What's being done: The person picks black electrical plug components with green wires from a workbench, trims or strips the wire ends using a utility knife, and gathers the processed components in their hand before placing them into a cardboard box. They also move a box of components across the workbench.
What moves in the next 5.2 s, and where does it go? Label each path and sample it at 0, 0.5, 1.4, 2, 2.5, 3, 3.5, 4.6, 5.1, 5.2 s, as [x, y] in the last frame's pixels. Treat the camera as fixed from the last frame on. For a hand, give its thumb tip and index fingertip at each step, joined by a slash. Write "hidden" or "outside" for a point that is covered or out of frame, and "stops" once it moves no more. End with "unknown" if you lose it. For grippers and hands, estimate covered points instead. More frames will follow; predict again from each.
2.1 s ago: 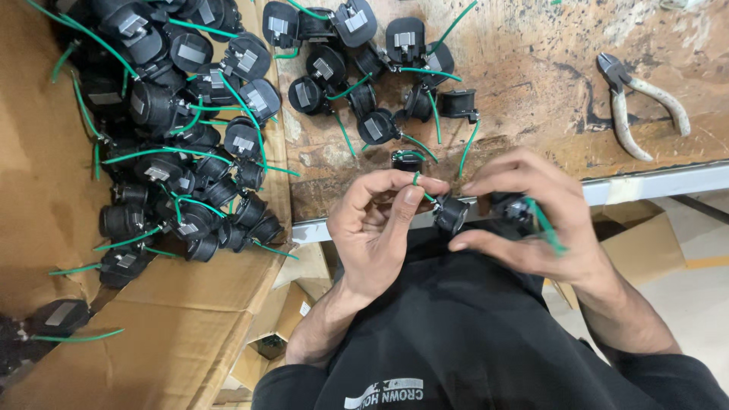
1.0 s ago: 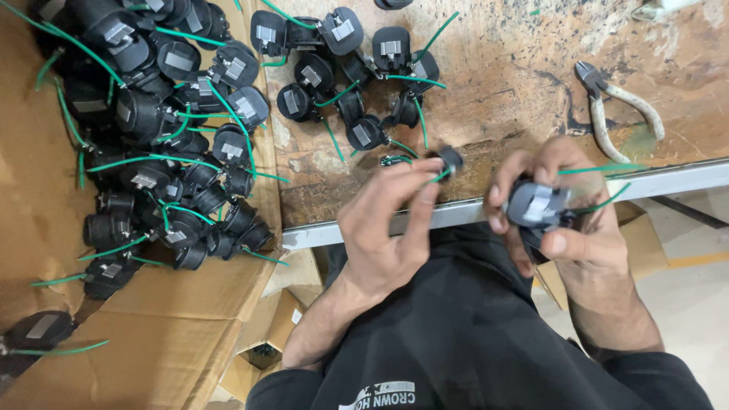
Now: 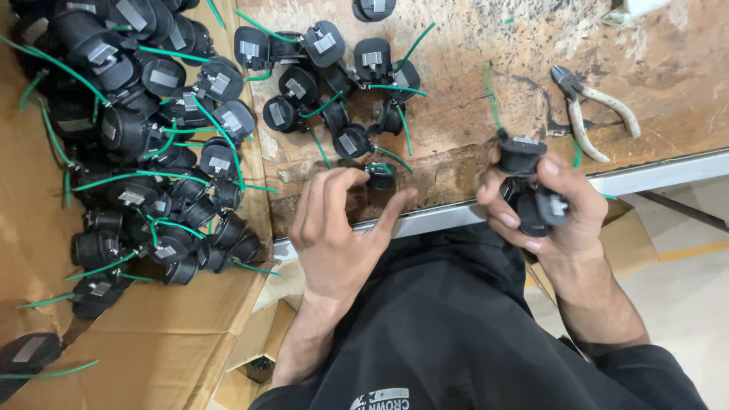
bunch of black components with green wires: [531, 194] [518, 215] [497, 212] [511, 231] [529, 200] [512, 191] [494, 191] [498, 193] stops
black component with green wire: [380, 177] [414, 202] [452, 212] [493, 214] [534, 177] [511, 154] [493, 151] hidden hidden hidden
black component with green wire: [352, 141] [352, 141] [352, 141] [352, 141] [389, 171] [428, 192] [448, 197] [467, 192] stops
black component with green wire: [391, 117] [391, 117] [391, 117] [391, 117] [391, 117] [391, 117] [391, 117] [412, 178] [424, 169] [437, 171]
left hand: [404, 191]/[362, 176] [428, 223]/[396, 181] [445, 234]/[439, 192] [369, 165]/[347, 131] [394, 189]/[372, 166] [438, 212]/[419, 166] [442, 212]/[440, 186] [428, 198]/[407, 167] [422, 193]/[409, 162] [436, 201]/[419, 173]
right hand: [552, 170]/[501, 160] [523, 209]/[506, 185] [453, 238]/[471, 192] [514, 230]/[503, 187] [546, 158]/[509, 168] [539, 146]/[492, 147] [523, 151]/[473, 140] [538, 151]/[484, 141] [528, 155]/[475, 144] [524, 155]/[467, 147]

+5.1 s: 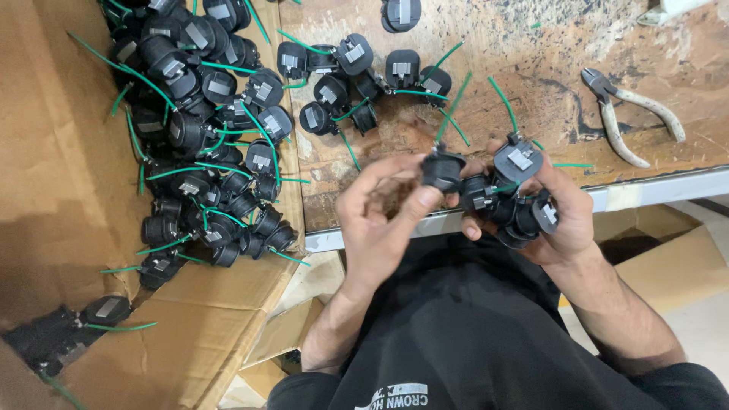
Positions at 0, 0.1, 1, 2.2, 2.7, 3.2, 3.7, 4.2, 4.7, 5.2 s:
bunch of black components with green wires: [513, 198] [512, 200] [523, 193] [512, 177] [511, 175] stops
black component with green wire: [442, 171] [453, 172] [499, 172] hidden hidden hidden hidden hidden hidden hidden
black component with green wire: [434, 84] [434, 84] [437, 160] [457, 169] [458, 164] [456, 161] hidden hidden hidden hidden
black component with green wire: [363, 117] [363, 117] [363, 117] [368, 129] [424, 174] [414, 176] [427, 208] [462, 195] [458, 188] [453, 187]
left hand: [434, 193]/[423, 163] [447, 200]/[429, 172] [397, 147]/[402, 141] [395, 132]/[361, 132] [428, 195]/[404, 148] [430, 193]/[413, 148] [474, 202]/[448, 177] [506, 214]/[450, 169] [455, 203]/[443, 172] [442, 205]/[459, 195]
right hand: [546, 158]/[493, 147] [543, 158]/[487, 150] [574, 152]/[498, 159] [570, 138]/[515, 130] [571, 135]/[500, 132] [576, 133]/[494, 126] [571, 133]/[484, 129] [572, 133]/[510, 121] [578, 133]/[523, 121] [581, 134]/[528, 128]

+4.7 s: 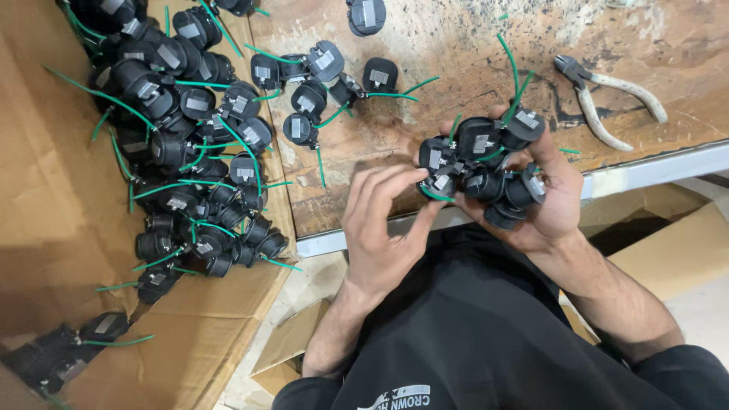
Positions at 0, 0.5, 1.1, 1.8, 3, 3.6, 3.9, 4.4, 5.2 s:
bunch of black components with green wires: [487, 166] [487, 165] [490, 166] [490, 164] [497, 171] [503, 168] [501, 166] [489, 157] [489, 157]
black component with green wire: [440, 184] [434, 184] [449, 188] [449, 188] [455, 200] hidden hidden hidden hidden
black component with green wire: [300, 129] [300, 129] [300, 129] [300, 129] [300, 129] [323, 139] [343, 186] [382, 170] [407, 169]
left hand: [435, 200]/[417, 171] [423, 203]/[436, 193] [432, 214]/[445, 200] [440, 209]/[439, 189] [454, 227]/[439, 222] [346, 133]/[310, 129] [375, 190]/[328, 185] [404, 174]/[372, 152] [420, 191]/[393, 147]
right hand: [550, 122]/[496, 114] [554, 123]/[501, 121] [547, 122]/[495, 110] [553, 122]/[495, 112] [552, 127]/[502, 123] [556, 119]/[511, 125] [553, 114]/[506, 125] [539, 111]/[466, 118] [552, 111]/[487, 107]

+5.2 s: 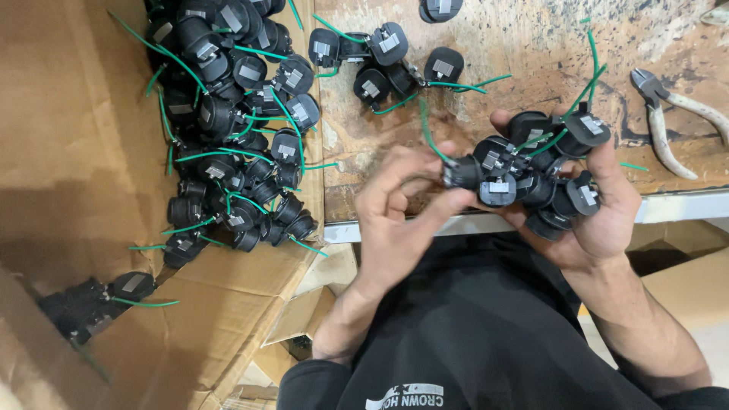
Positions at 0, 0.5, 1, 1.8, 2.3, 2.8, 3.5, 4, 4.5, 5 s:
black component with green wire: [462, 173] [537, 182] hidden hidden hidden hidden hidden hidden hidden hidden
black component with green wire: [371, 85] [371, 85] [429, 148] [465, 196] [491, 190] [496, 188] hidden hidden hidden hidden
black component with green wire: [401, 77] [401, 77] [401, 77] [401, 77] [401, 77] [419, 157] [418, 173] [435, 184] [441, 172] hidden
left hand: [467, 197]/[446, 147] [407, 124]/[414, 67] [436, 166]/[413, 138] [508, 205]/[463, 177] [546, 219]/[497, 163] [426, 167]/[424, 133] [428, 182]/[415, 153] [447, 196]/[428, 162] [430, 191]/[429, 143] [535, 199]/[548, 172]
right hand: [622, 131]/[549, 118] [621, 131]/[555, 111] [625, 131]/[532, 116] [627, 132]/[545, 114] [627, 131]/[564, 125] [628, 134]/[564, 115] [629, 137]/[559, 110] [629, 136]/[550, 115] [626, 135]/[548, 117] [622, 130]/[555, 121]

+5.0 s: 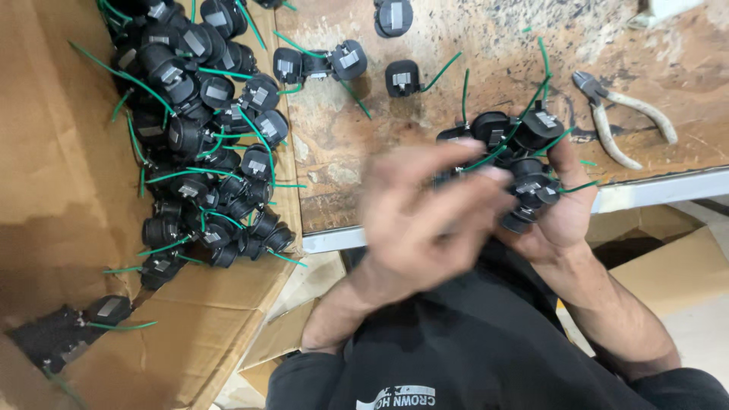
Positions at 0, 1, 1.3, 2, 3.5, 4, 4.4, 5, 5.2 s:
bunch of black components with green wires: [510, 163] [501, 168] [501, 168] [494, 170] hidden hidden hidden hidden hidden
black component with green wire: [402, 77] [400, 160] [408, 159] [492, 160] hidden hidden hidden hidden hidden
left hand: [487, 194]/[491, 168] [416, 162]/[385, 147] [423, 174]/[395, 144] [482, 195]/[463, 146] [365, 206]/[343, 204] [379, 196]/[329, 165] [381, 192]/[297, 163] [408, 206]/[319, 150] [418, 186]/[351, 129]
right hand: [568, 127]/[508, 122] [563, 127]/[501, 121] [566, 127]/[503, 113] [557, 136]/[495, 122] outside [242, 70]/[212, 43] [311, 148]/[254, 78] [382, 125]/[376, 84] [514, 89]/[518, 59]

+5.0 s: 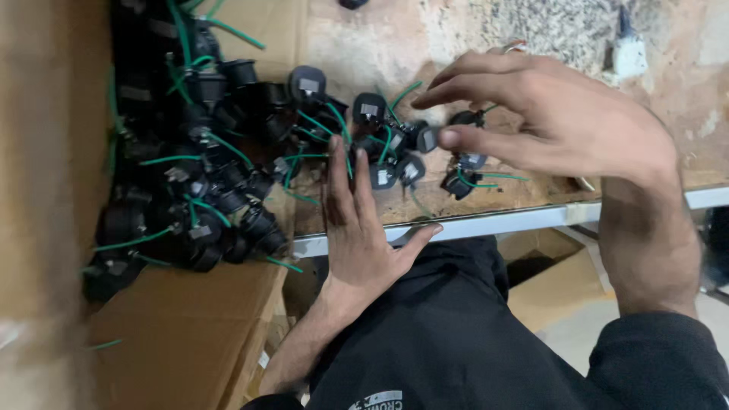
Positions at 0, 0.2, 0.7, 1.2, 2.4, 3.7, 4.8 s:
black component with green wire: [459, 182] [459, 182] [478, 181] [570, 160] [552, 216] hidden hidden
black component with green wire: hidden [417, 199] [417, 199] [419, 199] [448, 234] [451, 233] [465, 227]
white tool with dark tip: [628, 51] [628, 51] [628, 51] hidden hidden hidden [534, 232]
left hand: [433, 223]/[358, 154] [447, 203]/[401, 136] [428, 227]/[408, 165] [417, 226]/[422, 205] [414, 220]/[418, 219] [452, 251]/[444, 207] [473, 250]/[463, 202]
right hand: [456, 135]/[441, 95] [574, 122]/[577, 96] [512, 181]/[519, 164] [545, 188]/[582, 157] [539, 261]/[531, 210] [628, 111]/[627, 87] [527, 239]/[539, 212]

